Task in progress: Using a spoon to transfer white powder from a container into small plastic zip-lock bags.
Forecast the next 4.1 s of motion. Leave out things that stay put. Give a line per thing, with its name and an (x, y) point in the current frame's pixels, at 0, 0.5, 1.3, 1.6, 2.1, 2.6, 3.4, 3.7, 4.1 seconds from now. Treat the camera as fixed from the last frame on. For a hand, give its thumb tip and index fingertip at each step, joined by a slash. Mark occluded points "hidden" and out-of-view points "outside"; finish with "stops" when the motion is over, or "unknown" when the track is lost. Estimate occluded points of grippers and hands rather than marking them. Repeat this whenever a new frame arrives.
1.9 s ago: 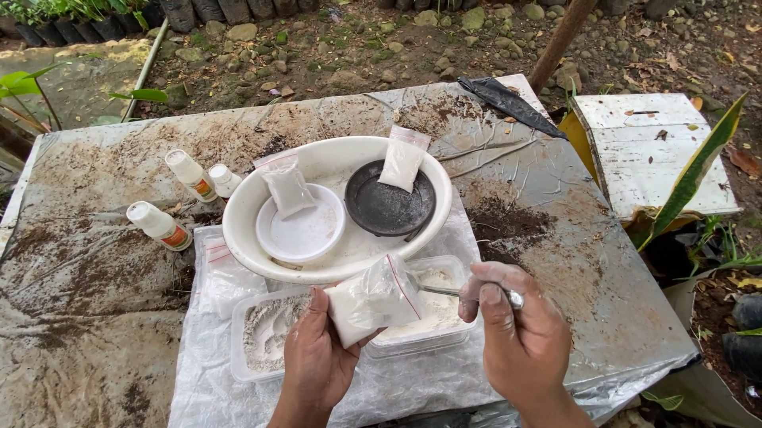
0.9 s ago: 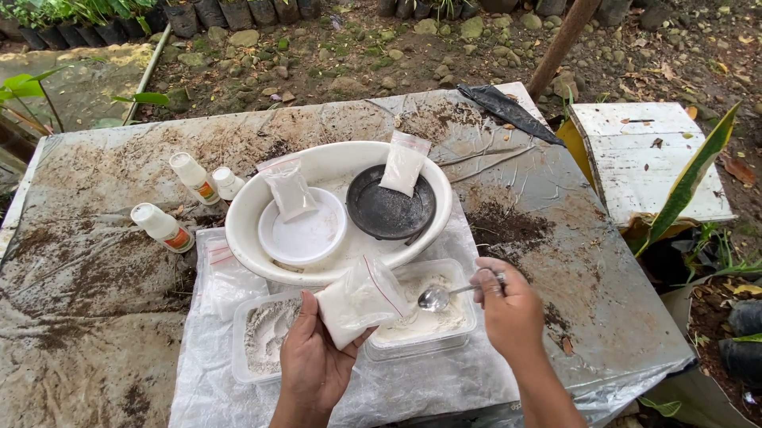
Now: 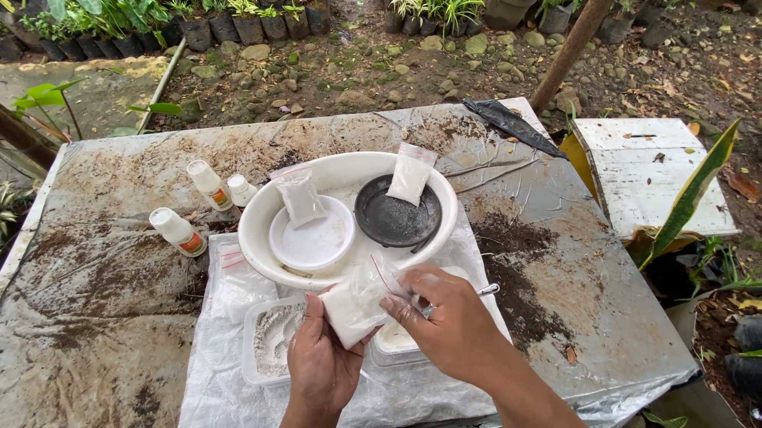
small zip-lock bag of white powder: (361, 301) (382, 260) (376, 277) (377, 287) (377, 295) (350, 298) stops
metal spoon: (481, 292) (481, 292) (481, 292) (481, 292) (481, 292) (455, 305) (430, 292) (427, 294) (429, 304)
left hand: (310, 296)/(345, 277) (303, 303)/(338, 283) (351, 300)/(369, 272) (351, 301)/(359, 278) (329, 298)/(354, 290) (309, 298)/(327, 292) stops
right hand: (385, 301)/(401, 306) (396, 259)/(401, 252) (397, 259)/(397, 263) (390, 277)/(393, 271) (412, 280)/(403, 269) (476, 288)/(490, 271) (442, 297)/(435, 294) (442, 292)/(433, 298) (445, 303)/(436, 306)

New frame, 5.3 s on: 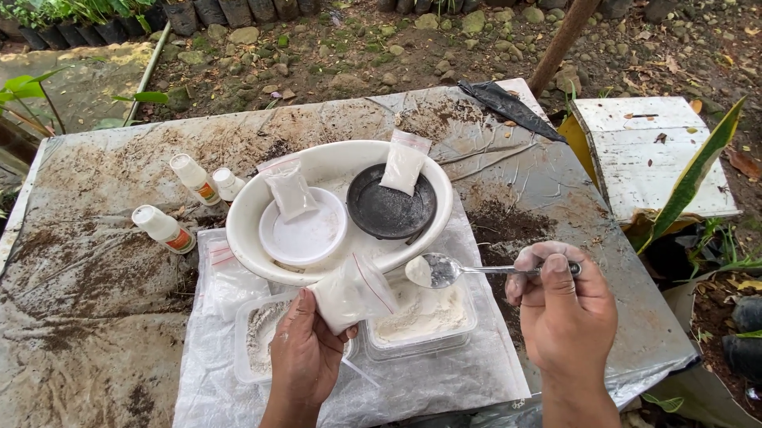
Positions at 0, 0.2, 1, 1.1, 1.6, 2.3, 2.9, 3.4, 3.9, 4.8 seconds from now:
small zip-lock bag of white powder: (352, 294) (357, 295) (364, 292) (366, 292) (371, 294) (371, 293) (352, 291) stops
metal spoon: (488, 270) (472, 262) (459, 267) (455, 269) (444, 278) (447, 272) (466, 291) (441, 295) stops
left hand: (307, 292)/(324, 276) (312, 292)/(331, 283) (316, 290)/(336, 281) (318, 292)/(337, 286) (319, 296)/(344, 283) (315, 294)/(345, 281) (297, 294)/(327, 278) stops
right hand: (554, 261)/(537, 253) (533, 253)/(518, 248) (512, 255)/(496, 250) (506, 258)/(487, 251) (488, 268)/(467, 266) (504, 273)/(486, 268) (503, 284)/(487, 286) (467, 294)/(454, 296) (472, 285)/(462, 281) (472, 278)/(481, 269)

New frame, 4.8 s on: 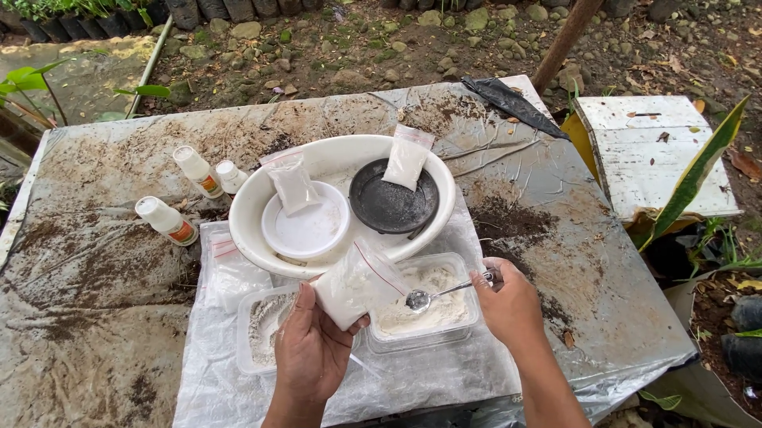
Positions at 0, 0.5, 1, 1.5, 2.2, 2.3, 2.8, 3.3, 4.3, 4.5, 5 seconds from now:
small zip-lock bag of white powder: (357, 284) (361, 288) (356, 291) (349, 280) (369, 288) (369, 293) (333, 286) stops
metal spoon: (448, 291) (444, 295) (444, 295) (444, 295) (444, 295) (444, 295) (444, 295) (443, 294) (429, 284) (433, 278) (437, 275)
left hand: (302, 286)/(331, 268) (305, 288)/(337, 272) (316, 295)/(340, 282) (309, 303)/(332, 285) (320, 310)/(352, 281) (341, 324)/(371, 284) (298, 307)/(320, 280) (294, 310)/(301, 288) (300, 309)/(308, 285) stops
right hand: (473, 273)/(482, 264) (410, 305)/(405, 271) (372, 288)/(397, 301) (355, 279)/(363, 270) (385, 282)/(392, 271) (387, 278)/(388, 281) (475, 260)/(508, 239) (478, 273)/(485, 262) (457, 271)/(442, 275) (464, 268)/(448, 270) (473, 266)/(457, 270)

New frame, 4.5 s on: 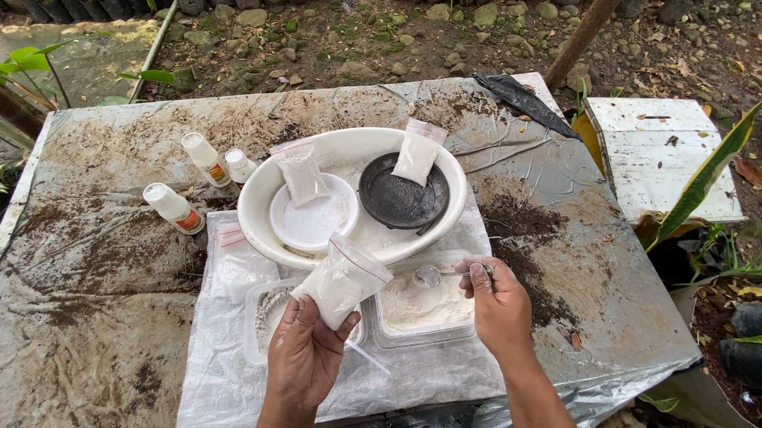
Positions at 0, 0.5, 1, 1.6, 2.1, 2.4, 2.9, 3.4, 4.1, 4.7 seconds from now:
small zip-lock bag of white powder: (341, 281) (342, 278) (342, 277) (341, 280) (342, 277) (347, 277) (363, 291) (370, 291) stops
metal spoon: (450, 275) (455, 272) (463, 273) (459, 279) (474, 277) (488, 267) (477, 251) (466, 257) (441, 284) (458, 275)
left hand: (308, 301)/(315, 279) (309, 298)/(318, 274) (309, 296)/(317, 273) (308, 300)/(315, 279) (309, 296)/(318, 278) (313, 293)/(324, 275) (325, 297)/(338, 280) (331, 298)/(342, 282) stops
right hand: (475, 266)/(459, 267) (484, 264)/(467, 268) (495, 265)/(479, 264) (490, 267)/(476, 265) (512, 261)/(500, 258) (538, 252)/(524, 249) (537, 236)/(521, 230) (520, 240)/(506, 230) (492, 272)/(473, 272) (508, 262)/(494, 260)

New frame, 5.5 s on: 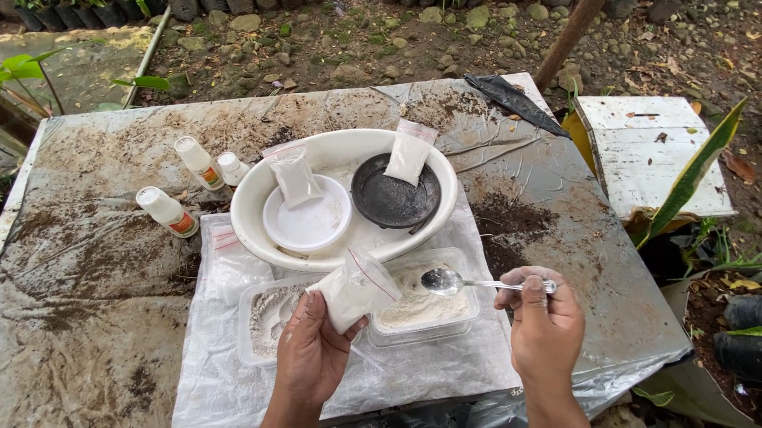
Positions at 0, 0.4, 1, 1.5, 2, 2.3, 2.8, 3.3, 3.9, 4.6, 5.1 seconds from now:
small zip-lock bag of white powder: (354, 289) (352, 287) (353, 286) (351, 287) (352, 286) (353, 287) (363, 291) (369, 293) (372, 291) (359, 292) (363, 289)
metal spoon: (481, 283) (468, 278) (467, 275) (463, 280) (458, 292) (470, 284) (478, 255) (463, 259) (433, 277) (474, 265) (447, 271)
left hand: (315, 296)/(332, 279) (314, 293)/(329, 276) (314, 295)/(328, 277) (315, 293)/(329, 275) (315, 294)/(332, 276) (315, 292)/(331, 275) (325, 294)/(341, 283) (329, 296)/(345, 283) (320, 289)/(350, 278) (306, 290)/(334, 275) (309, 289)/(338, 274)
right hand: (532, 279)/(518, 277) (501, 273)/(485, 277) (500, 270)/(483, 272) (493, 274)/(478, 276) (489, 278)/(478, 276) (508, 270)/(497, 267) (543, 238)/(532, 231) (521, 244)/(509, 237) (479, 282)/(459, 276) (508, 252)/(497, 250) (467, 243)/(471, 235)

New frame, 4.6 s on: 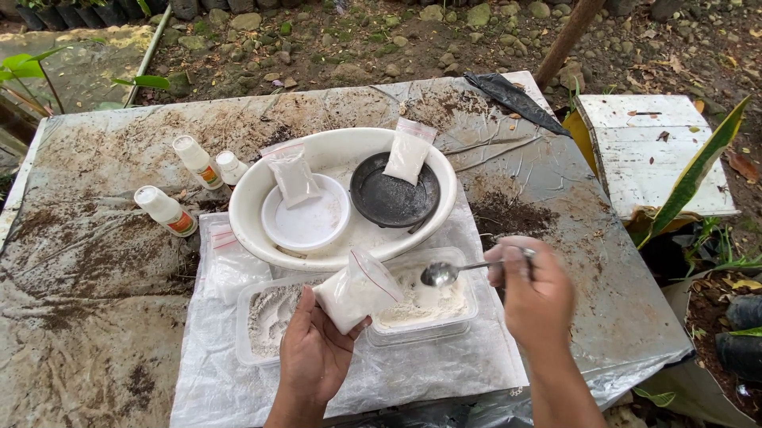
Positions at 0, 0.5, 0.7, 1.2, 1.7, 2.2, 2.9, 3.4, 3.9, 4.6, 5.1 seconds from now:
small zip-lock bag of white powder: (357, 291) (361, 289) (361, 286) (362, 279) (354, 256) (381, 222) (348, 264) (356, 267) (363, 268) (365, 273) (353, 271)
metal spoon: (473, 265) (446, 271) (445, 270) (413, 285) (413, 285) (413, 285) (413, 285) (413, 285) (413, 285) (413, 285) hidden
left hand: (304, 290)/(332, 275) (307, 288)/(336, 274) (308, 286)/(339, 270) (312, 272)/(343, 253) (310, 258)/(346, 234) (310, 222)/(331, 200) (372, 295)/(365, 254) (379, 295)/(382, 269) (356, 278)/(371, 284) (350, 279)/(342, 302) (372, 287)/(374, 273)
right hand: (507, 252)/(495, 250) (466, 242)/(470, 235) (466, 241)/(476, 232) (386, 277)/(389, 259) (371, 249)/(376, 246) (395, 224)/(394, 220) (372, 246)/(366, 255) (376, 248)/(372, 255) (378, 256)/(384, 258) (376, 264)/(380, 260) (387, 262)/(375, 266)

